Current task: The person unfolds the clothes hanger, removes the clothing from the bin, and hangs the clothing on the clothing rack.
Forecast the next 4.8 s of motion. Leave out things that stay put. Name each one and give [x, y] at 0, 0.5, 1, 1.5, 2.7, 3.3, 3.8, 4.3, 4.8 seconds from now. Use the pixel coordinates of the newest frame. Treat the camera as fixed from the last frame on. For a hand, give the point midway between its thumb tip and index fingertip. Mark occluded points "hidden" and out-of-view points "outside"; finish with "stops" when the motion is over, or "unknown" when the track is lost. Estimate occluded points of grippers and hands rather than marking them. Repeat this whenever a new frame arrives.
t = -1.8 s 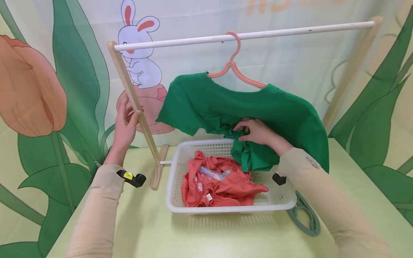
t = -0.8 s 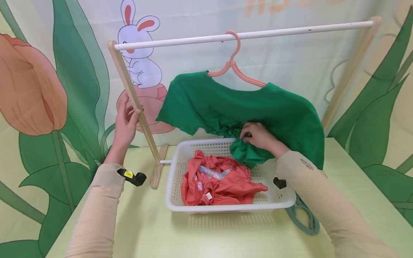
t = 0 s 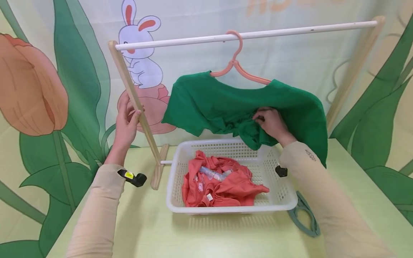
green T-shirt: [248, 110] [245, 110] [244, 112] [244, 111] [244, 113] [244, 113] [244, 113] [247, 113] [264, 113]
pink hanger: [234, 62] [234, 62] [234, 62] [234, 62] [234, 62] [234, 62] [234, 62] [235, 63] [255, 61]
right hand: [250, 120] [246, 127] [245, 139] [249, 129] [249, 141] [261, 105] [275, 93] [280, 94] [299, 92]

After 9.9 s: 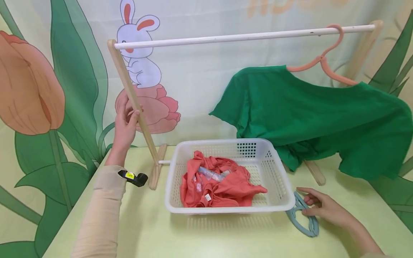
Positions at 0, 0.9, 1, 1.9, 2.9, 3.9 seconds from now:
blue folding hanger: [303, 215] [312, 215] [314, 214] [313, 182] [241, 185] [231, 184]
left hand: [141, 103] [141, 103] [140, 103] [141, 103] [140, 103] [215, 167]
right hand: [291, 194] [301, 194] [303, 193] [312, 165] [248, 169] [240, 166]

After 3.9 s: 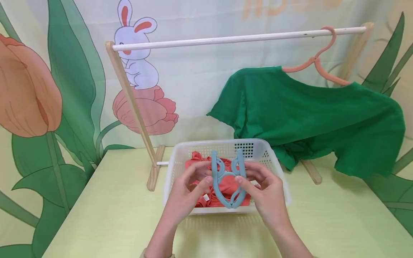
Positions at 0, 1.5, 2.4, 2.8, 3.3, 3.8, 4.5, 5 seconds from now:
blue folding hanger: [228, 183] [219, 185] [220, 179] [221, 181] [219, 177] [223, 167] [220, 162] [217, 164]
left hand: [212, 167] [199, 163] [194, 161] [195, 161] [190, 161] [183, 160] [196, 171] [204, 177]
right hand: [237, 166] [245, 164] [250, 165] [247, 165] [248, 168] [256, 166] [249, 172] [245, 175]

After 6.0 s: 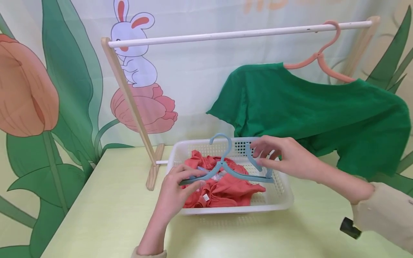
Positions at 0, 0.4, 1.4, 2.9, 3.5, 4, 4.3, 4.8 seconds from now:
blue folding hanger: [221, 164] [224, 167] [207, 155] [219, 157] [225, 157] [227, 156] [227, 155] [232, 151]
left hand: [205, 175] [207, 176] [192, 166] [204, 169] [201, 172] [194, 162] [184, 153] [175, 142]
right hand: [250, 155] [249, 153] [285, 157] [254, 168] [260, 171] [263, 172] [265, 174] [269, 171]

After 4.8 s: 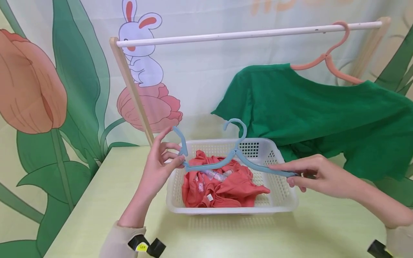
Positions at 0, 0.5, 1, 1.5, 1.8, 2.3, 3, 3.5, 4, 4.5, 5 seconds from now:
blue folding hanger: [237, 151] [237, 153] [239, 146] [243, 143] [247, 137] [244, 141] [247, 141] [257, 134] [271, 120] [274, 120] [271, 121]
left hand: [180, 141] [187, 149] [181, 152] [180, 152] [182, 156] [187, 159] [189, 155] [187, 145] [201, 149] [215, 173] [211, 186]
right hand: [275, 173] [277, 173] [279, 168] [284, 166] [286, 162] [282, 167] [279, 163] [289, 158] [299, 149] stops

